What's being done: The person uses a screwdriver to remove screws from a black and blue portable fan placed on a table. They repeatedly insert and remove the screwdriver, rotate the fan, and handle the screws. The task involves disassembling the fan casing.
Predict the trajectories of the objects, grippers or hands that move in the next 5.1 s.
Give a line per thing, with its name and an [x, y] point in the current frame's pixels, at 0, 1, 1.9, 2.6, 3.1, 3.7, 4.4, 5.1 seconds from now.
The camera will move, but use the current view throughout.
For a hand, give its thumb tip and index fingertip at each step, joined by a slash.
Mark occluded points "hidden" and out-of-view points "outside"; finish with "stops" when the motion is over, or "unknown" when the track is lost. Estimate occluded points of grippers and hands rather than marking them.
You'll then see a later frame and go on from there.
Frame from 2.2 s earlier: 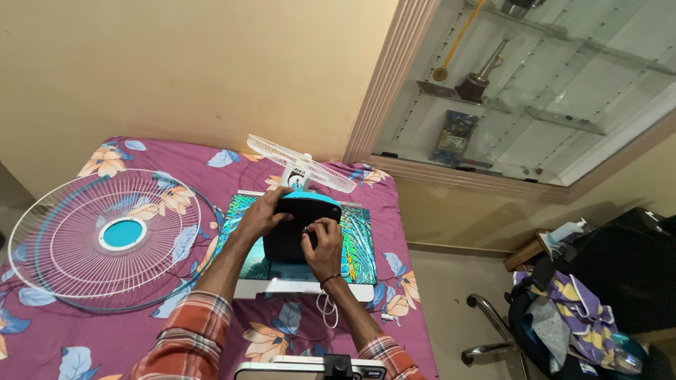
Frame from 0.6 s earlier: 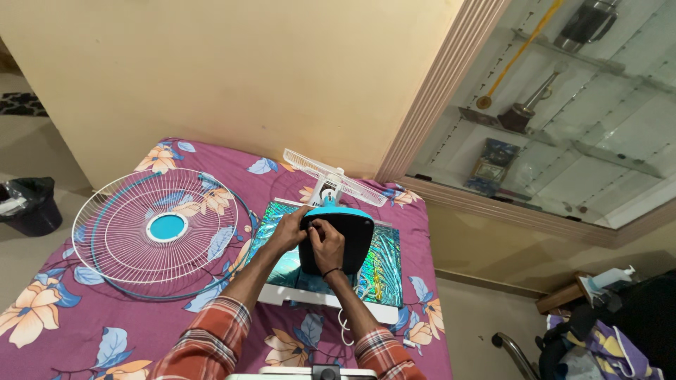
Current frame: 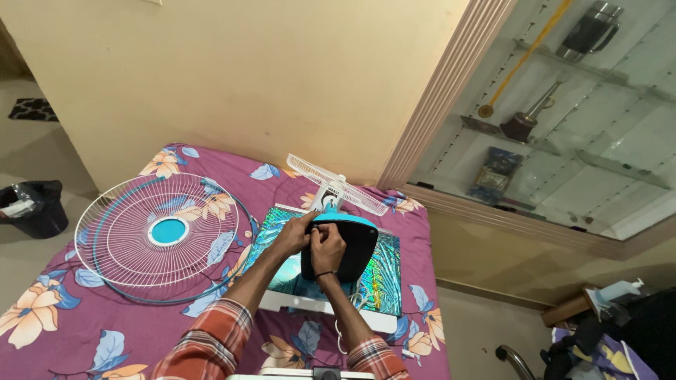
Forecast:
yellow-handled screwdriver: [377, 292] [377, 292] hidden [381, 286] [387, 287] [338, 249] [306, 240] [330, 242]
left hand: [317, 234]/[320, 215] [307, 235]/[319, 212] [317, 244]/[303, 206] [313, 245]/[301, 208] [313, 241]/[307, 210] [322, 241]/[316, 209] stops
right hand: [315, 228]/[319, 229] [314, 231]/[313, 235] [366, 277]/[365, 278] [379, 292]/[383, 289] [383, 289]/[390, 287] [342, 266]/[349, 253] [312, 256]/[316, 242] [327, 253]/[334, 236]

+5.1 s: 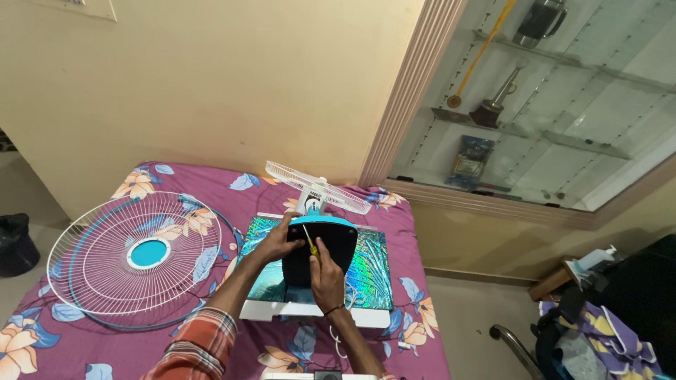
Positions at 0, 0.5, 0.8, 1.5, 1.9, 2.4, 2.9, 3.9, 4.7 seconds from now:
yellow-handled screwdriver: [312, 245] [308, 224] [307, 231] [305, 231] [311, 232] [306, 250] [303, 250] stops
left hand: [305, 243]/[300, 215] [302, 240]/[298, 215] [296, 240]/[296, 212] [295, 232]/[303, 217] [293, 233]/[305, 219] [294, 231]/[303, 214] [293, 232]/[303, 214] [294, 232]/[303, 213] [290, 241]/[300, 208]
right hand: [313, 256]/[318, 237] [298, 236]/[310, 214] [299, 234]/[309, 217] [297, 234]/[307, 216] [295, 242]/[312, 217] [307, 257]/[308, 246] [302, 257]/[303, 241] [305, 253]/[296, 249] [301, 251]/[301, 252]

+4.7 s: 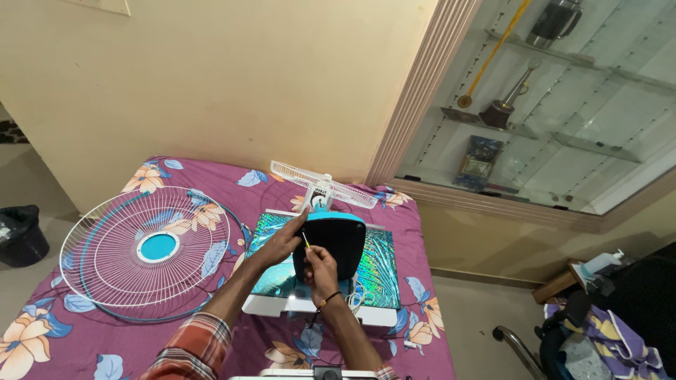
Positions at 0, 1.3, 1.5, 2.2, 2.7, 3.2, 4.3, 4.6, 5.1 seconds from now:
left hand: [298, 240]/[308, 208] [304, 232]/[308, 220] [304, 235]/[307, 223] [306, 235]/[304, 226] stops
right hand: [308, 250]/[308, 251] [310, 247]/[317, 244] [312, 249]/[317, 248] [318, 246]/[318, 246] [308, 251]/[315, 249] [311, 248]/[315, 249] [314, 249]/[303, 248] [314, 251]/[310, 249] [310, 254]/[311, 236]

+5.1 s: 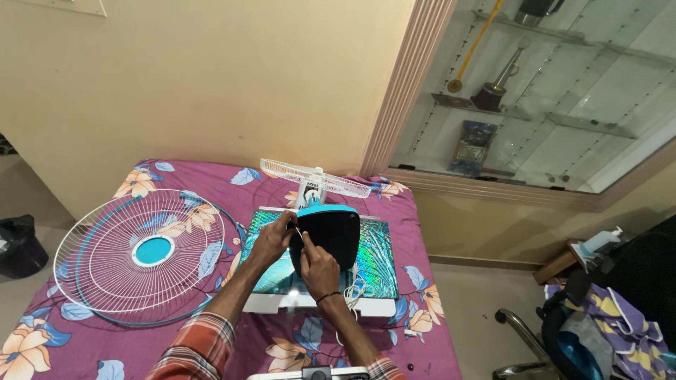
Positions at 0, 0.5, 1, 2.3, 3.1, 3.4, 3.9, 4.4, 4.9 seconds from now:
right hand: [303, 250]/[304, 232] [304, 251]/[305, 233] [303, 252]/[304, 233] [310, 246]/[298, 246] [306, 255]/[305, 236] stops

